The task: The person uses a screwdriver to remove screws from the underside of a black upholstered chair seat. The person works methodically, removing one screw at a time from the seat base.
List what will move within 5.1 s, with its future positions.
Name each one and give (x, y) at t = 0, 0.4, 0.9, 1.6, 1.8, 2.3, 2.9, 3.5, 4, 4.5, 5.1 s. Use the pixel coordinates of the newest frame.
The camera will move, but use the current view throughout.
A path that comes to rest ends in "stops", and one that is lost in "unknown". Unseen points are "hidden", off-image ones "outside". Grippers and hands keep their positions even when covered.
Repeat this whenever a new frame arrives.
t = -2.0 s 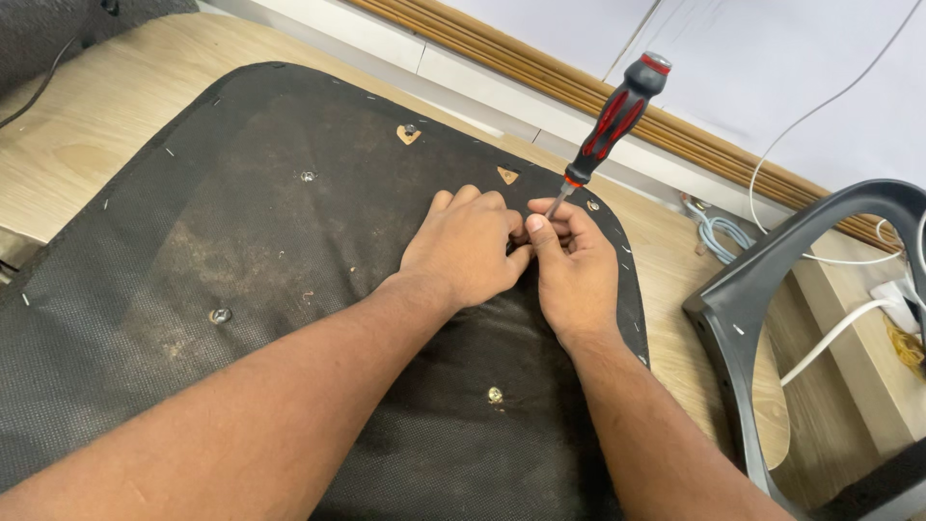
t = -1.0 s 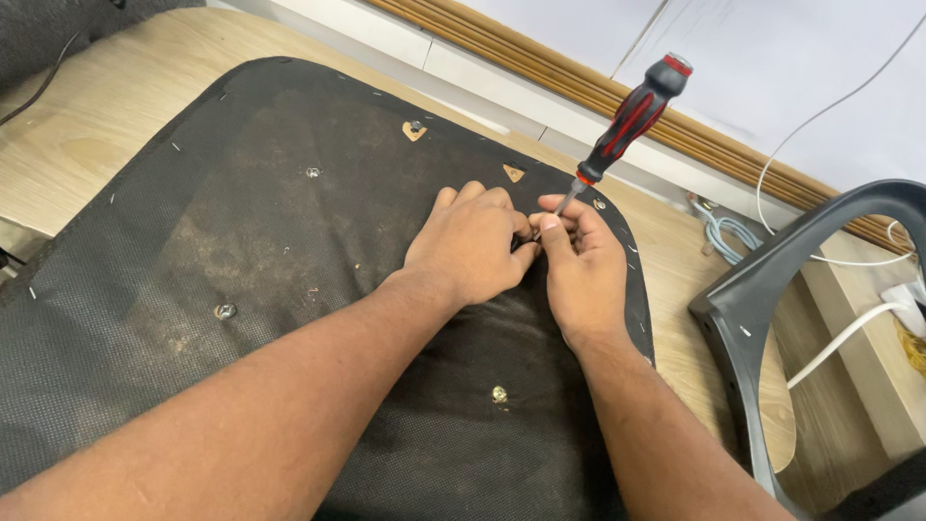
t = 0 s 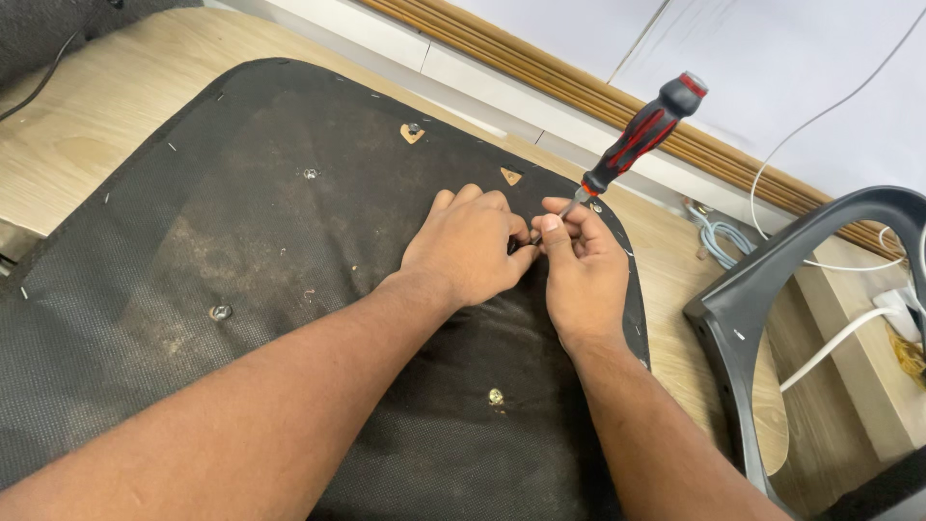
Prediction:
red and black screwdriver: (627, 149) (622, 145) (620, 146) (607, 139) (605, 136) (606, 130) (598, 129) (632, 144) (638, 147) (629, 141) (619, 144)

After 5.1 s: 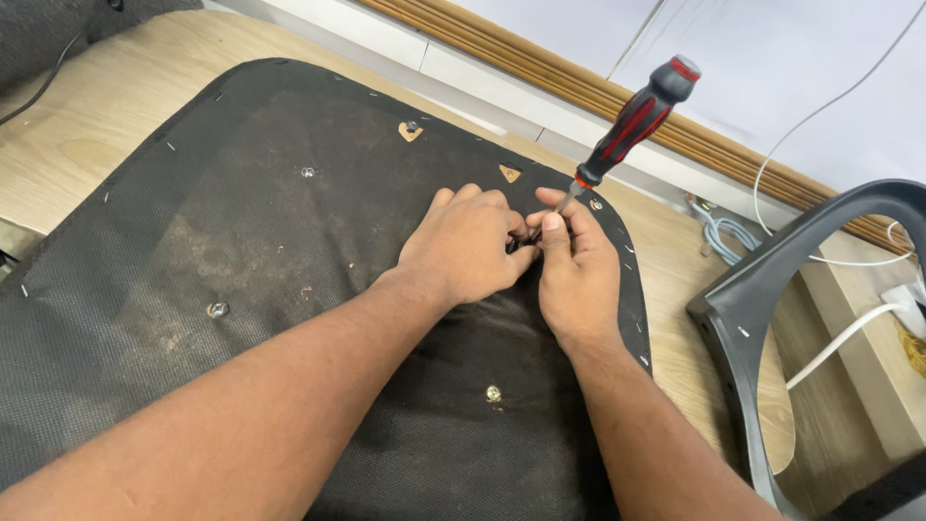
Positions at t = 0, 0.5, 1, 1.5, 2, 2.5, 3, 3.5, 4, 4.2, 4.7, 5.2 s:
red and black screwdriver: (621, 137) (624, 128) (626, 133) (619, 126) (628, 127) (617, 126) (628, 130) (642, 141) (605, 121) (618, 131) (625, 127) (628, 126)

